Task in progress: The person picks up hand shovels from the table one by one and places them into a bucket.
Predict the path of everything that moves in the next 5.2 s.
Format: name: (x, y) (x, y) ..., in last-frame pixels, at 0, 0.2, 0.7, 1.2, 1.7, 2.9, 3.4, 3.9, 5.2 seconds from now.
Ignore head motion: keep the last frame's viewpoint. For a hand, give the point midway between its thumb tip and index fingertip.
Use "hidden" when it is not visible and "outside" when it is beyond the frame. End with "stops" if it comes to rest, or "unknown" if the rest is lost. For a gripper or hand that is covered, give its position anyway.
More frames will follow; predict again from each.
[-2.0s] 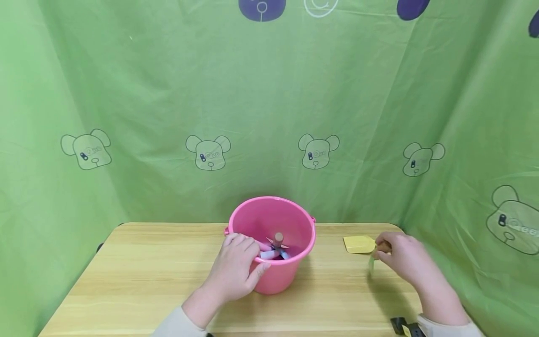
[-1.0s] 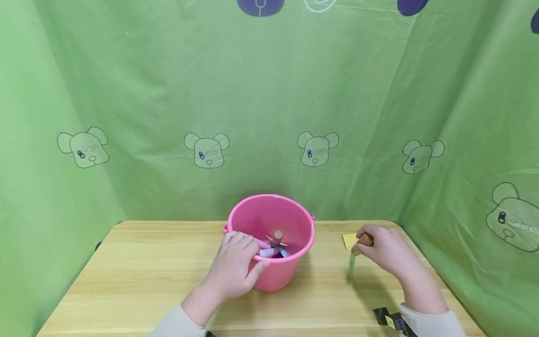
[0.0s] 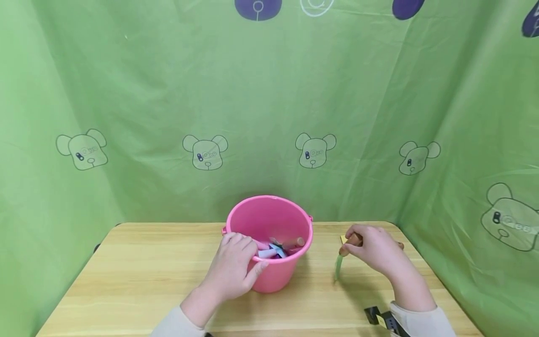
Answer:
green hand shovel with wooden handle: (342, 255) (342, 254) (341, 249) (342, 235) (342, 217) (305, 201) (286, 208) (278, 211) (273, 225)
right hand: (356, 242) (357, 240) (356, 235) (356, 224) (359, 206) (324, 191) (304, 201) (294, 205) (288, 219)

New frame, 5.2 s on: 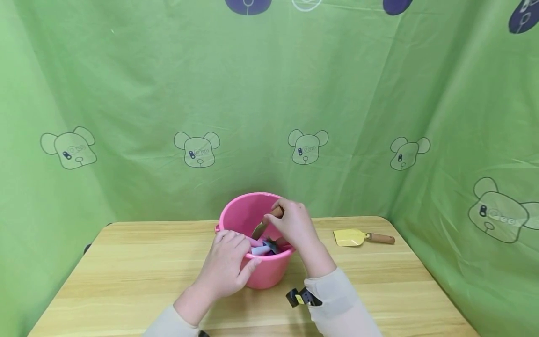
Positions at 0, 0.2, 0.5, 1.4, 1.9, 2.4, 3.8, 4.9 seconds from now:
green hand shovel with wooden handle: (265, 222) (265, 223) (264, 225) (264, 231) (265, 231) stops
right hand: (281, 216) (281, 216) (282, 219) (283, 224) (287, 227) (287, 229) (292, 223) (316, 216)

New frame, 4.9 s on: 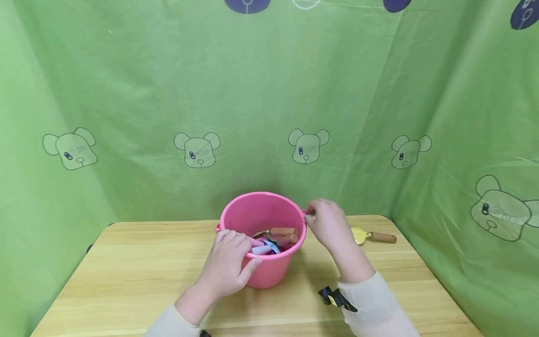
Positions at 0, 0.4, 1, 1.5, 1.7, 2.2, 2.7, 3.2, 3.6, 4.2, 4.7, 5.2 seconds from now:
yellow hand shovel with wooden handle: (365, 236) (365, 236) (365, 236) (365, 236) (365, 236) (365, 236) (355, 231) (356, 231) (358, 233) (358, 239) (349, 237) (336, 229)
right hand: (317, 215) (333, 214) (352, 218) (366, 222) (372, 224) (378, 229) (381, 232) (383, 234) (386, 236) (383, 242) (377, 245) (371, 235)

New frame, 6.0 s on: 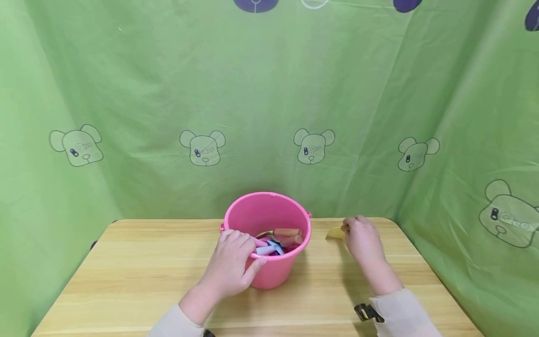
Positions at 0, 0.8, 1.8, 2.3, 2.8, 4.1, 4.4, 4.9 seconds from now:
yellow hand shovel with wooden handle: (342, 231) (337, 232) (332, 235) (330, 236) (329, 238) (328, 230) (331, 222) (338, 208)
right hand: (356, 225) (351, 224) (346, 226) (344, 227) (342, 228) (342, 219) (347, 211) (355, 198)

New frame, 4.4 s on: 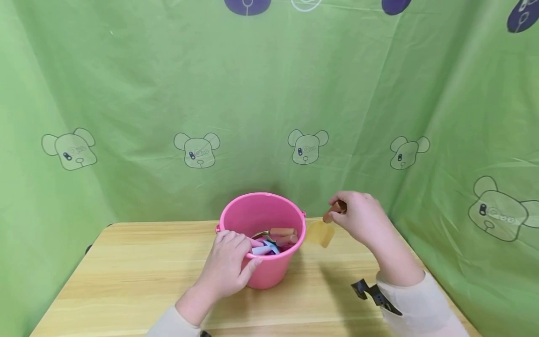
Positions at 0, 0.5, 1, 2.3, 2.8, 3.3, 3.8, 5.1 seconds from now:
yellow hand shovel with wooden handle: (326, 221) (332, 206) (329, 185) (281, 191) (276, 203) (272, 212) (269, 220) (265, 229)
right hand: (341, 210) (348, 196) (343, 176) (296, 184) (289, 198) (286, 207) (283, 215) (279, 229)

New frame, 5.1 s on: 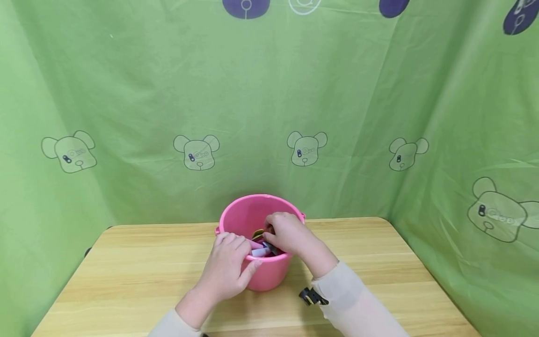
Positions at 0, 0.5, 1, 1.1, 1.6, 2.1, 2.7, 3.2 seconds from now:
right hand: (279, 231) (279, 231) (282, 227) (282, 228) (286, 234) (290, 243) (286, 257) (286, 259)

